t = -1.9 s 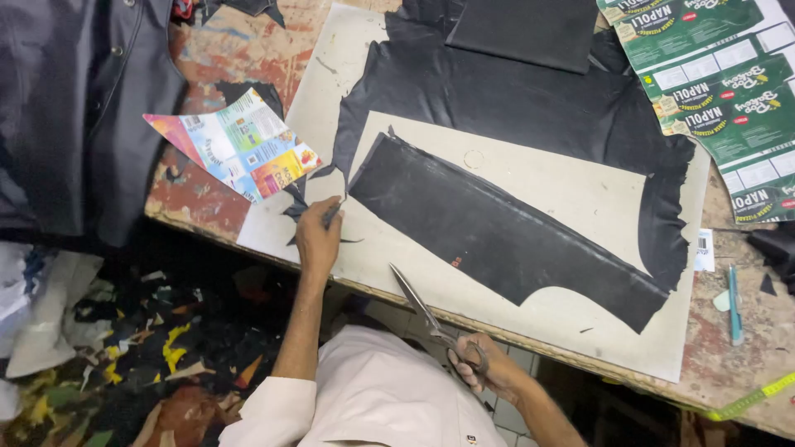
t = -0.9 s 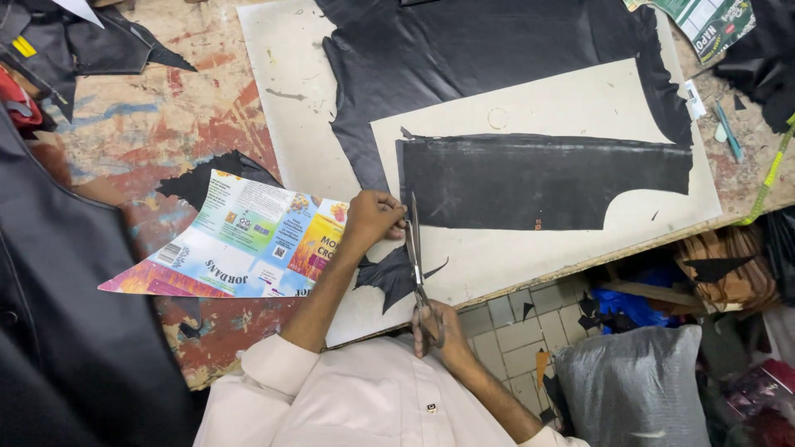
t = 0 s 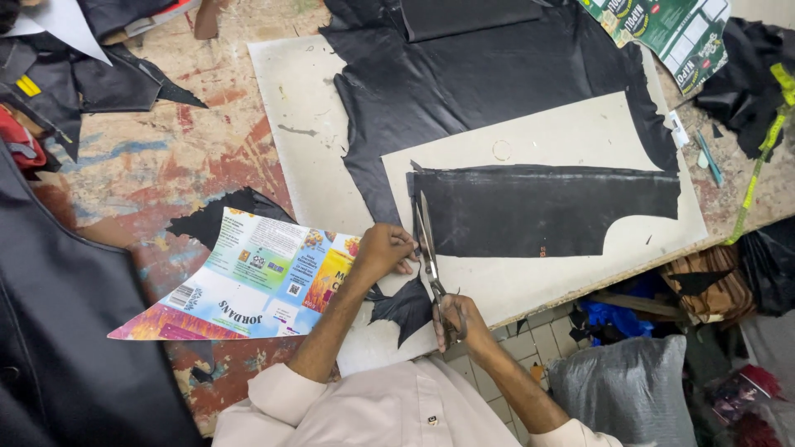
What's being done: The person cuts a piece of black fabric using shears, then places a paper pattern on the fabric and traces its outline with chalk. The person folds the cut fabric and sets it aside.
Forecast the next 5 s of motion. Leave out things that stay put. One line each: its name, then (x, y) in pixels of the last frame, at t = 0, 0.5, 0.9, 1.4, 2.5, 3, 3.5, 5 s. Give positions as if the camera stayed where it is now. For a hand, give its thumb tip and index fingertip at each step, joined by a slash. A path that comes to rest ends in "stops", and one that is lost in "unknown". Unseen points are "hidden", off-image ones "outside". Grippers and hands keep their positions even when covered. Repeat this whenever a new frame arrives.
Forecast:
large metal shears: (434, 276) (430, 274) (424, 246) (420, 233) (586, 245) (585, 184) (560, 126) (555, 238)
narrow tapered black leather panel: (540, 211) (534, 204) (537, 202) (538, 200) (575, 197) (569, 187) (558, 186) (546, 183)
short thin black leather strip: (415, 248) (406, 248) (407, 243) (406, 242) (210, 167) stops
left hand: (414, 244)/(414, 247) (403, 222)/(397, 206) (406, 216)/(405, 211) (406, 220)/(406, 214) (489, 223)/(493, 213) (489, 229)/(491, 208) (493, 221)/(493, 211) (488, 221)/(490, 206)
right hand: (442, 297)/(443, 317) (449, 293)/(440, 325) (435, 256)/(429, 287) (424, 251)/(432, 279) (586, 275)/(587, 287) (584, 210)/(605, 216) (576, 164)/(589, 144) (588, 262)/(596, 264)

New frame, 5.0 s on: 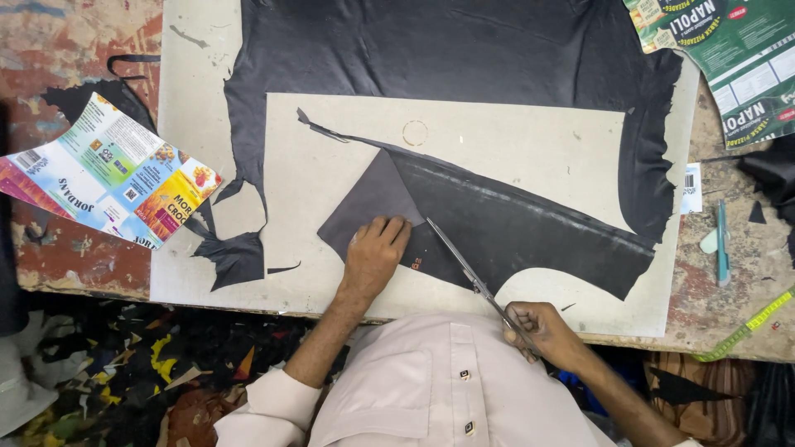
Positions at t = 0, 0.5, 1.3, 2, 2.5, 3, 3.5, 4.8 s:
large metal shears: (482, 288) (475, 291) (445, 282) (449, 281) (450, 279) (522, 249) (663, 155) (684, 172)
narrow tapered black leather panel: (482, 223) (485, 233) (481, 233) (484, 232) (486, 233) (484, 236) (439, 218) (431, 227)
left hand: (396, 238)/(404, 221) (408, 232)/(406, 226) (403, 232)/(405, 223) (404, 235)/(404, 226) (407, 235)/(406, 226) (405, 233)/(405, 225) (254, 156)/(258, 153) (251, 166)/(244, 138)
right hand: (499, 334)/(511, 339) (485, 334)/(501, 336) (449, 319)/(459, 329) (457, 317)/(461, 320) (449, 304)/(458, 313) (506, 274)/(507, 286) (632, 201)/(663, 208) (411, 266)/(406, 217)

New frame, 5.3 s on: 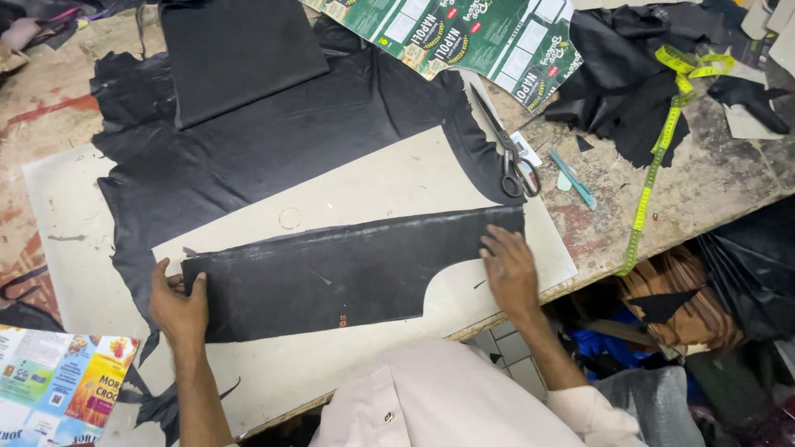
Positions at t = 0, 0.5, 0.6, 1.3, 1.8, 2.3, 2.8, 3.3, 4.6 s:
narrow tapered black leather panel: (348, 276) (434, 226) (443, 228) (88, 99) outside stops
black leather panel with dark backing: (242, 52) (242, 52) (242, 52) (242, 52) (159, 23) (140, 170) (352, 302) (344, 315) outside
black leather panel with grey suede backing: hidden hidden hidden hidden hidden hidden (188, 315) (173, 306) outside
long thin black leather strip: hidden (279, 236) (279, 236) (279, 236) (279, 236) (279, 236) hidden hidden (327, 231)
left hand: (203, 276)/(168, 259) (453, 206)/(431, 146) (428, 214)/(396, 164) outside (40, 277)/(2, 255) (141, 298)/(196, 264) (241, 348)/(227, 342) (184, 350)/(127, 348) outside
right hand: (483, 253)/(484, 240) (541, 251)/(545, 235) (555, 262)/(558, 246) (449, 236)/(443, 216) (234, 108)/(209, 103) (327, 228)/(283, 231) (512, 282)/(489, 267) (479, 257)/(475, 227) (335, 238)/(343, 224)

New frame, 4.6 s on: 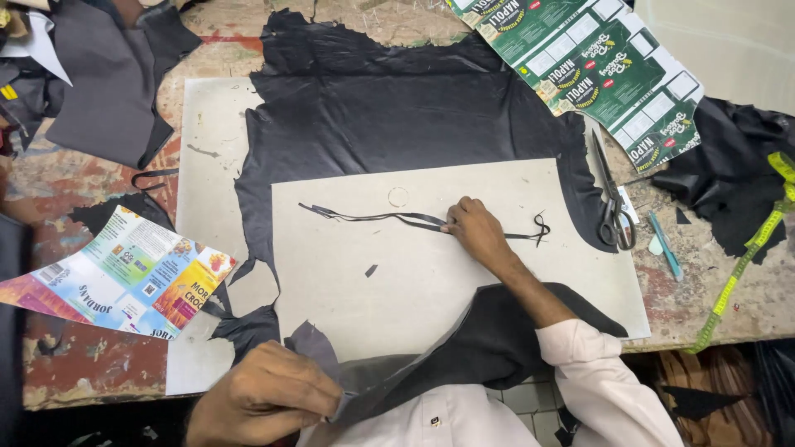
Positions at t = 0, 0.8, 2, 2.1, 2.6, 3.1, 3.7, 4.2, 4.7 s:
black leather panel with dark backing: (478, 348) (439, 313) hidden hidden hidden (636, 326) (636, 326) (636, 326) hidden
black leather panel with grey suede backing: (354, 379) hidden (436, 240) (426, 233) (428, 240) (603, 410) (434, 251) (432, 260) (437, 257)
left hand: (316, 416)/(326, 408) (320, 275)/(322, 261) (272, 284)/(282, 281) (284, 281)/(291, 271) (303, 274)/(298, 253) (334, 367)/(370, 348) (321, 195)/(310, 186) (312, 207)/(291, 197) (298, 241)/(281, 227)
right hand: (442, 229)/(451, 219) (573, 302)/(574, 268) (585, 342)/(583, 320) (595, 330)/(598, 317) (551, 298)/(555, 306) outside (556, 260)/(569, 240) (522, 278)/(542, 254) (638, 314)/(649, 311)

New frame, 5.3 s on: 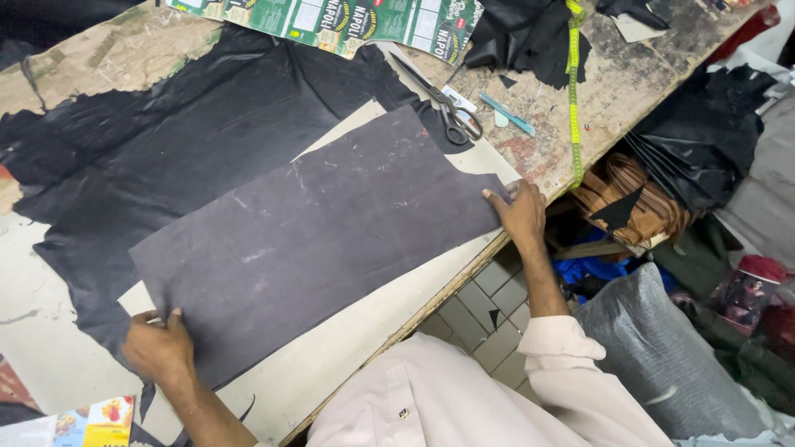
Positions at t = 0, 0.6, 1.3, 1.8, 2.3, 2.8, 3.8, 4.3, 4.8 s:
black leather panel with grey suede backing: (317, 242) (328, 219) (322, 222) (334, 273) (338, 270) (337, 256) (311, 278) (321, 274) (321, 274)
left hand: (179, 313)/(157, 318) (187, 295)/(173, 296) (168, 306)/(150, 305) (217, 390)/(197, 399) (170, 337)/(144, 343) (166, 316)/(126, 329) (117, 316)/(118, 323) (116, 320)/(98, 324) (185, 282)/(160, 278)
right hand: (488, 197)/(512, 194) (492, 188)/(493, 163) (509, 175)/(505, 152) (503, 203)/(501, 183) (399, 228)/(400, 191) (400, 229)/(403, 190) (384, 236)/(390, 193) stops

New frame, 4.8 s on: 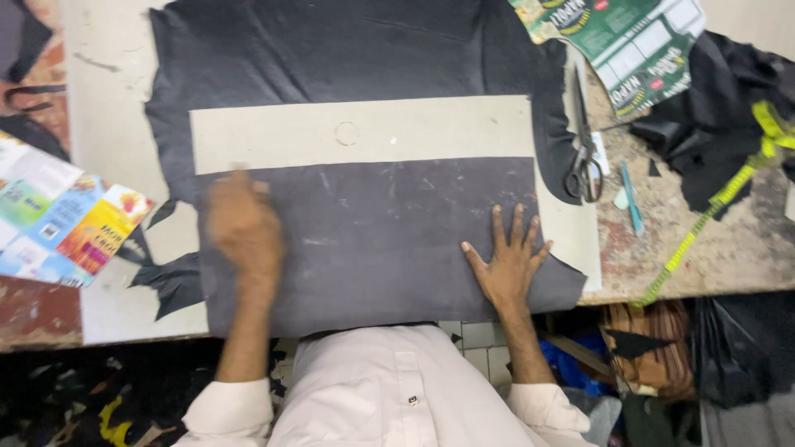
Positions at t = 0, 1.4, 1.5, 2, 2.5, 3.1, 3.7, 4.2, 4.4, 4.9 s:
large metal shears: (585, 149) (585, 149) (585, 149) (585, 149) (585, 149) (585, 149) (599, 143) (590, 134) (607, 144) (606, 175)
left hand: (259, 187)/(239, 170) (102, 85)/(68, 32) (287, 152)/(282, 116) (258, 206)/(203, 181) (378, 253)/(338, 226) (481, 283)/(457, 261) (557, 191)/(549, 181) (525, 175)/(527, 167) (528, 174)/(530, 166) (522, 171)/(524, 164)
right hand: (464, 246)/(497, 208) (467, 249)/(500, 211) (466, 249)/(499, 212) (464, 260)/(493, 213) (589, 177)/(604, 146) (637, 178)/(647, 159) (588, 169)/(605, 157) (583, 159)/(586, 164) (611, 176)/(614, 184) (634, 195)/(641, 197)

